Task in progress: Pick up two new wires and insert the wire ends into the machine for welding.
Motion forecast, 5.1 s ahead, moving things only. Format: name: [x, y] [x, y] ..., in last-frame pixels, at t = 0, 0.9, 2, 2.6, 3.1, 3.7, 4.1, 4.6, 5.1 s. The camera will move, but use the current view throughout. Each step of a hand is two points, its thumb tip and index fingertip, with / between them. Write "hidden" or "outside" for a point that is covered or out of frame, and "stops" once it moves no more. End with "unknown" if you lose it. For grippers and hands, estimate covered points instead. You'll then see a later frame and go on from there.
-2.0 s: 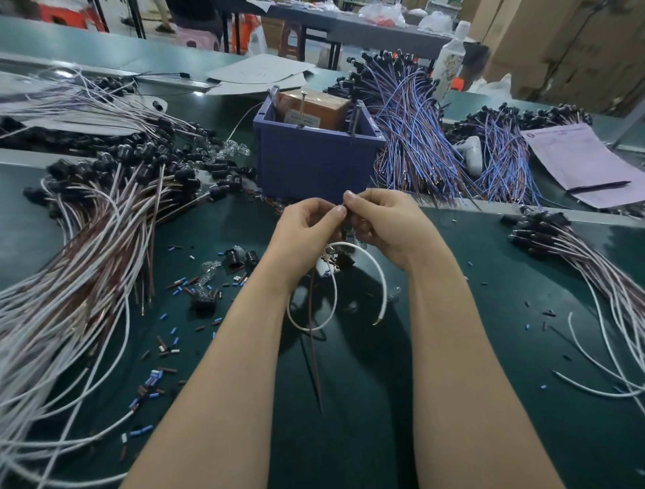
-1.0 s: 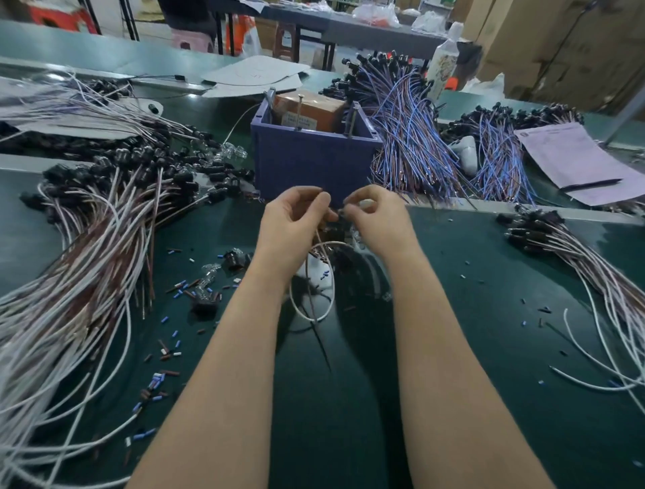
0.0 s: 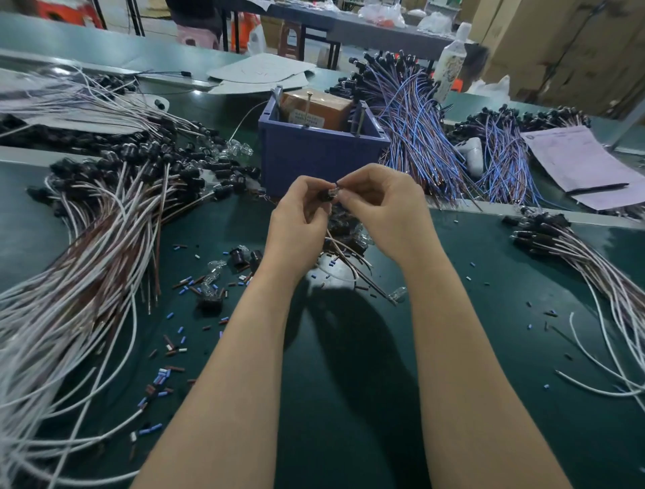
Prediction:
black bulb socket with white and brown wires: [338, 247] [346, 265] [319, 240] [361, 190] [340, 202] [337, 217] [365, 185] [351, 191] [343, 186]
small clear glass bulb: [334, 192] hidden [277, 169] hidden hidden hidden hidden hidden hidden
left hand: [322, 206]/[332, 191] [339, 205]/[344, 200] [290, 178]/[288, 178] [346, 190]/[355, 211] [359, 212]/[370, 209] [330, 190]/[347, 192] [301, 162]/[318, 166] [339, 176]/[354, 183] [296, 131]/[310, 133]
right hand: [340, 195]/[336, 188] [348, 193]/[341, 192] [323, 225]/[330, 263] [374, 174]/[373, 174] [347, 192]/[339, 191] [338, 206]/[332, 207] [383, 152]/[366, 191] [339, 172]/[332, 179] [376, 174]/[363, 151]

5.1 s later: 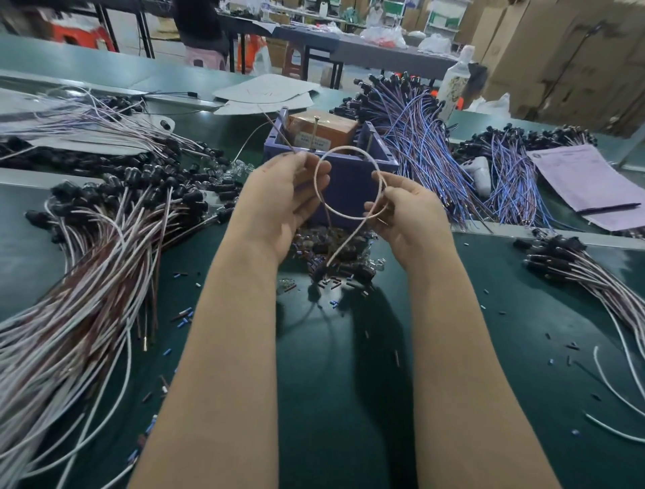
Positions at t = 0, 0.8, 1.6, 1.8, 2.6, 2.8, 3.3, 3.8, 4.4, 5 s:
black bulb socket with white and brown wires: [351, 212] [348, 217] [349, 220] [350, 220] [347, 221] [349, 227] [356, 230] [360, 249] [355, 283] [324, 266]
left hand: [302, 157]/[317, 159] [314, 176]/[313, 177] [319, 179]/[321, 179] [321, 179]/[321, 179] [317, 180]/[319, 180] [326, 183]/[326, 184] [338, 183]/[338, 177] [362, 231]/[372, 229] [313, 253]/[309, 249] [346, 199]/[337, 195]
right hand: [384, 198]/[371, 176] [387, 178]/[391, 173] [392, 183]/[385, 170] [390, 185]/[384, 169] [385, 183]/[382, 173] [387, 172]/[383, 169] [364, 203]/[360, 212] [374, 164]/[352, 223] [325, 248]/[326, 250] [347, 187]/[343, 206]

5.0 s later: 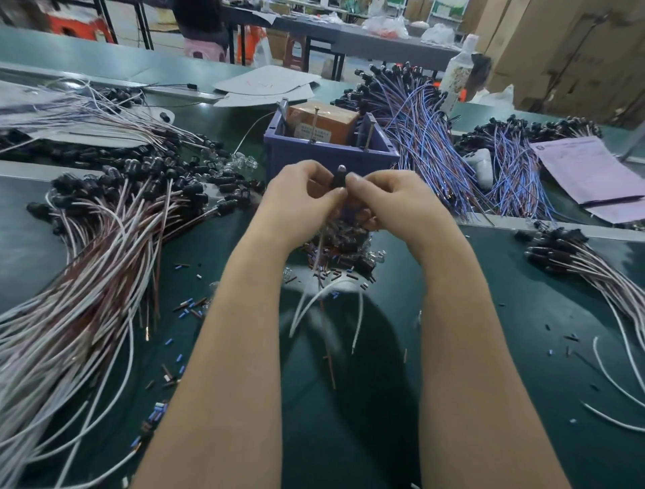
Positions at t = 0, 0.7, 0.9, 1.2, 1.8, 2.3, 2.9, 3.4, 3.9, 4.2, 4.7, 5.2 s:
black bulb socket with white and brown wires: [324, 257] [320, 315] [314, 286] [346, 190] [332, 178] [337, 176] [351, 184] [322, 202] [348, 226] [350, 230] [353, 229] [357, 235]
left hand: [346, 190]/[337, 186] [350, 182]/[352, 187] [341, 203]/[351, 206] [333, 197]/[338, 202] [280, 175]/[288, 174] [318, 150]/[301, 152] [297, 154]/[325, 199] [254, 168]/[261, 161] [298, 179]/[308, 186] [310, 194]/[316, 161] [301, 186]/[311, 173] [332, 176]/[318, 131]
right hand: [347, 178]/[343, 197] [350, 165]/[344, 179] [358, 171]/[350, 177] [387, 171]/[377, 173] [400, 185]/[384, 199] [348, 158]/[333, 191] [357, 158]/[352, 182] [357, 164]/[350, 172] [366, 185]/[363, 180] [362, 180]/[364, 160] [370, 175]/[369, 154] [369, 178]/[370, 156]

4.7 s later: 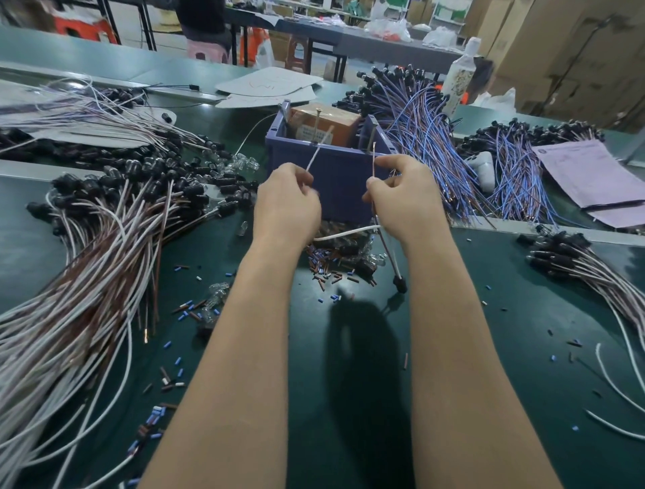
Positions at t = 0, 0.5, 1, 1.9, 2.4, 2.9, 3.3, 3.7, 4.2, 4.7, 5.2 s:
black bulb socket with white and brown wires: [355, 231] [358, 237] [355, 234] [362, 248] [356, 230] [356, 227] [357, 230] stops
left hand: [303, 188]/[312, 175] [334, 178]/[320, 132] [313, 202]/[313, 148] [357, 202]/[357, 198] [319, 170]/[327, 175] [320, 176]/[334, 179] [319, 177]/[331, 181] [317, 169]/[330, 176] [319, 176]/[331, 182] stops
right hand: [372, 177]/[371, 156] [371, 180]/[372, 158] [373, 182]/[371, 153] [364, 171]/[360, 175] [407, 164]/[397, 149] [393, 169]/[384, 155] [385, 176]/[376, 162] [386, 185]/[375, 172] [384, 182]/[374, 166] [410, 177]/[395, 158] [396, 176]/[380, 161]

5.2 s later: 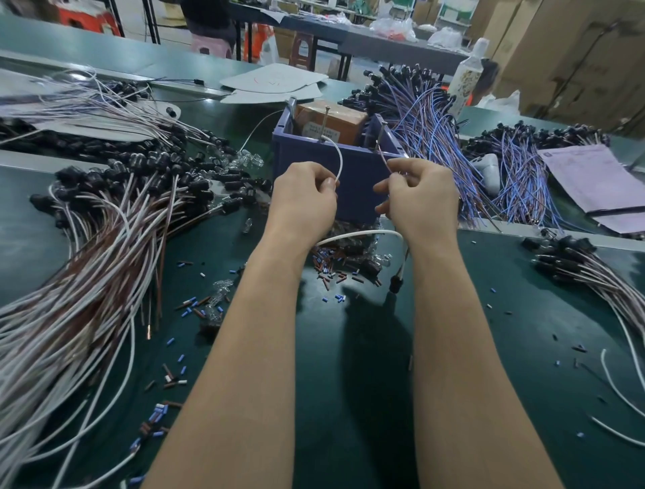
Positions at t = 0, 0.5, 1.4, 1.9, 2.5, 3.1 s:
black bulb socket with white and brown wires: [365, 233] [366, 235] [362, 320] [360, 325] [359, 330] [353, 326]
left hand: [326, 175]/[336, 179] [328, 177]/[338, 181] [362, 282]/[369, 299] [373, 255]/[372, 264] [368, 257]/[373, 266] [364, 254]/[368, 263]
right hand: [403, 176]/[388, 160] [397, 182]/[380, 167] [374, 284]/[378, 285] [365, 244]/[368, 248] [369, 239]/[371, 251] [368, 235]/[368, 247]

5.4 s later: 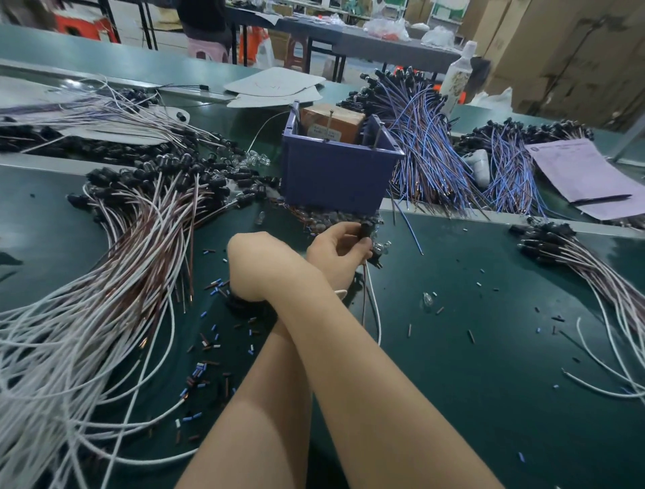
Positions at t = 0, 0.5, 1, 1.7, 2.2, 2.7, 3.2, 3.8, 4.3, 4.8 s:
black bulb socket with white and brown wires: hidden [372, 293] [373, 301] [363, 318] [366, 320] [390, 212] [357, 239] [353, 204] [350, 221] [367, 244]
small clear glass bulb: hidden [381, 223] [378, 235] hidden hidden hidden [356, 297] hidden hidden hidden
right hand: [244, 271]/[248, 276] [388, 224]/[384, 219] [382, 231]/[377, 227] [384, 230]/[381, 231] [374, 232]/[372, 230] [455, 200]/[458, 200] [355, 259]/[354, 269] [388, 168]/[368, 177] [366, 207]/[345, 208] [361, 197]/[351, 213]

